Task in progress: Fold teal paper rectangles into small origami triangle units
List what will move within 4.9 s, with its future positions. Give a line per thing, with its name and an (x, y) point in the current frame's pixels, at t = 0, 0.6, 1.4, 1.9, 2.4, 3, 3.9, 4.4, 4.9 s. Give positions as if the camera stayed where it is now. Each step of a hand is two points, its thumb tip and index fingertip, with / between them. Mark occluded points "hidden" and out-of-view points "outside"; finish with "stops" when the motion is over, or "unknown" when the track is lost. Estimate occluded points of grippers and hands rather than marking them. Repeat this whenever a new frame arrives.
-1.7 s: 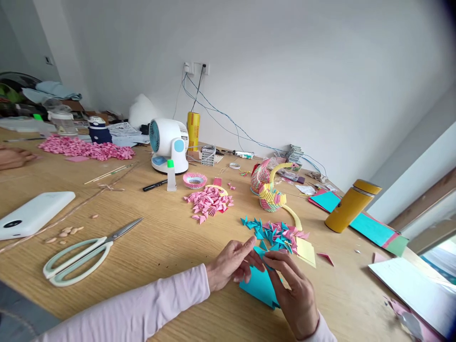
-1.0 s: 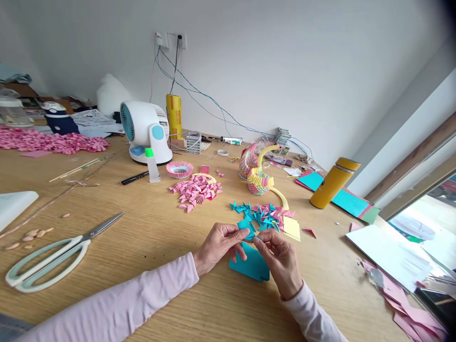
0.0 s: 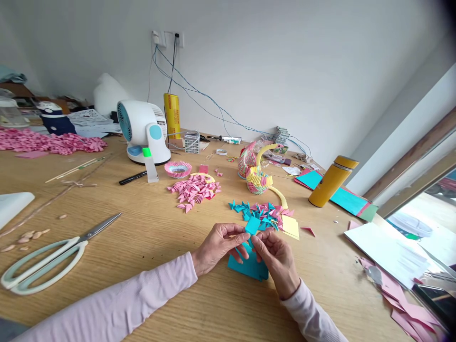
small folded teal paper piece: (252, 227) (250, 239) (250, 243) (251, 245) (252, 245) (252, 234) (254, 236) (252, 250) (244, 252)
pink, teal and white origami ring: (178, 168) (178, 168) (178, 168) (178, 168) (178, 168) (178, 168) (178, 168) (176, 169) (199, 156)
left hand: (251, 237)/(251, 241) (253, 238)/(252, 242) (252, 239)/(251, 244) (253, 242)/(250, 242) (253, 242)/(252, 240) (252, 240)/(249, 235) (253, 241)/(251, 238) (188, 172)/(185, 166) (195, 150)/(201, 156)
right hand: (253, 238)/(256, 244) (258, 239)/(254, 235) (257, 239)/(253, 238) (258, 239)/(254, 241) (256, 239)/(255, 242) (254, 239)/(256, 239) (260, 235)/(255, 249) (256, 249)/(267, 261) (250, 228)/(258, 234)

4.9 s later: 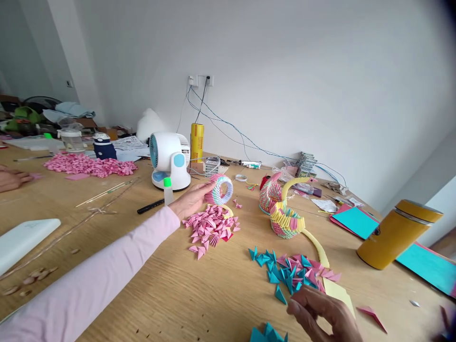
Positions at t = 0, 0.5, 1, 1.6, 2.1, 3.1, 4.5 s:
pink, teal and white origami ring: (219, 190) (275, 241) (273, 251) (276, 256) (280, 261) (280, 273) (285, 276)
left hand: (216, 184)/(222, 189) (257, 221)/(264, 225) (255, 223)/(262, 238) (258, 224)/(268, 239) (259, 226)/(266, 235) (266, 222)/(277, 248) (265, 222)/(281, 282)
right hand: (286, 312)/(298, 326) (291, 250)/(281, 234) (288, 252)/(280, 244) (293, 256)/(281, 240) (298, 269)/(294, 240) unknown

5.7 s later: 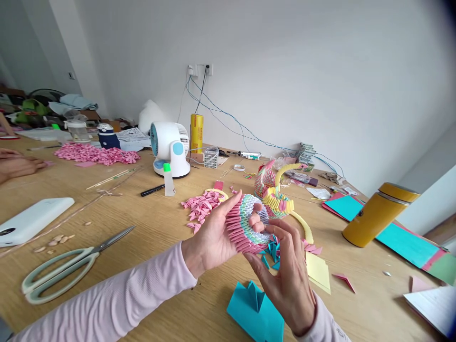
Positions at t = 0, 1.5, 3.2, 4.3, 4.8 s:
pink, teal and white origami ring: (248, 224) (249, 224) (264, 221) (249, 238) (255, 254)
left hand: (241, 193)/(263, 203) (243, 198)/(250, 207) unknown
right hand: (250, 251)/(264, 230) (258, 252)/(263, 236) (263, 238)/(275, 223) (247, 270)/(242, 247) (266, 238)/(264, 227)

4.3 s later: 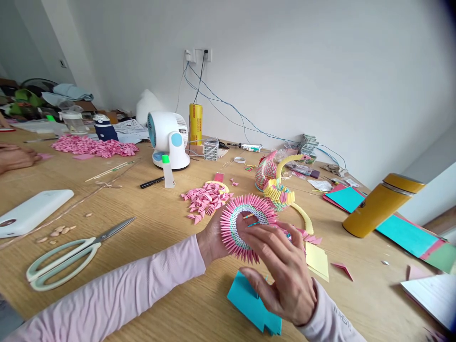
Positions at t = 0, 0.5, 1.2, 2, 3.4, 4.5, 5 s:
pink, teal and white origami ring: (249, 228) (254, 244) (263, 235) (264, 232) (271, 242) (271, 240) (269, 234)
left hand: (242, 196)/(266, 209) (251, 202)/(272, 218) (267, 212)/(273, 200) (265, 208)/(273, 197) (282, 271)/(287, 226) (259, 259)/(264, 230) (266, 246)/(275, 223)
right hand: (247, 259)/(241, 237) (267, 228)/(264, 218) (274, 221)/(271, 209) (273, 223)/(273, 208) (285, 238)/(282, 214) (281, 239)/(280, 215) (281, 238)/(273, 210)

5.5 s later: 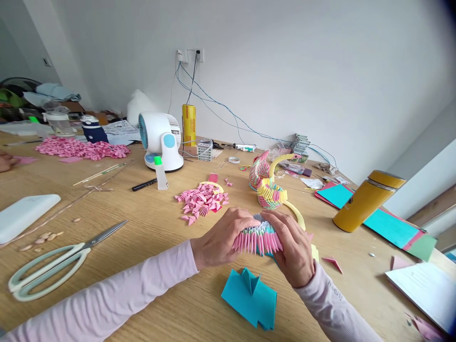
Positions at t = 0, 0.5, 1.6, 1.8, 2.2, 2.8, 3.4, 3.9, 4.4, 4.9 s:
pink, teal and white origami ring: (257, 236) (260, 236) (257, 240) (258, 238) (257, 238) (248, 230) (243, 227) (244, 231) (228, 238) (229, 243)
left hand: (254, 252)/(261, 225) (254, 252)/(261, 228) (255, 263)/(260, 237) (251, 257)/(257, 232) (251, 252)/(260, 229) (250, 216)/(249, 223) (240, 211)/(246, 214) (244, 214)/(247, 214) (234, 225)/(238, 220) (234, 224)/(237, 229)
right hand: (271, 236)/(261, 214) (270, 235)/(267, 210) (270, 236)/(260, 218) (271, 236)/(264, 214) (272, 240)/(259, 219) (259, 224)/(259, 216) (269, 215)/(256, 220) (259, 221)/(254, 221) (243, 231)/(239, 230) (245, 233)/(239, 235)

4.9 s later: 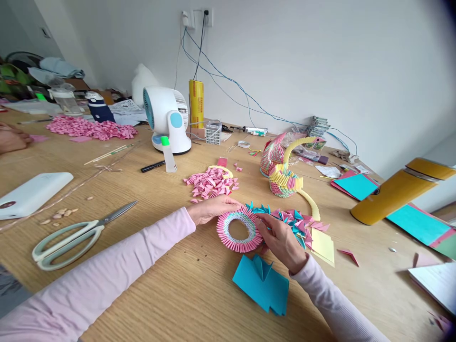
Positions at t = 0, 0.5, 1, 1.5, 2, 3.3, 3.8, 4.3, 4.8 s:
pink, teal and white origami ring: (239, 229) (240, 227) (250, 216) (255, 204) (256, 204) (256, 202) (251, 190) (208, 152) (201, 156)
left hand: (246, 209)/(248, 215) (239, 192)/(250, 205) (240, 194)/(248, 205) (253, 201)/(255, 197) (256, 207)/(258, 199) (262, 214)/(264, 206) (242, 206)/(245, 204) (236, 220)/(242, 222) (234, 221)/(240, 225)
right hand: (257, 220)/(250, 221) (258, 219)/(254, 216) (266, 213)/(263, 209) (273, 210)/(263, 210) (268, 213)/(263, 211) (260, 219)/(260, 211) (255, 206)/(258, 200) (213, 156)/(212, 150) (204, 163)/(200, 161)

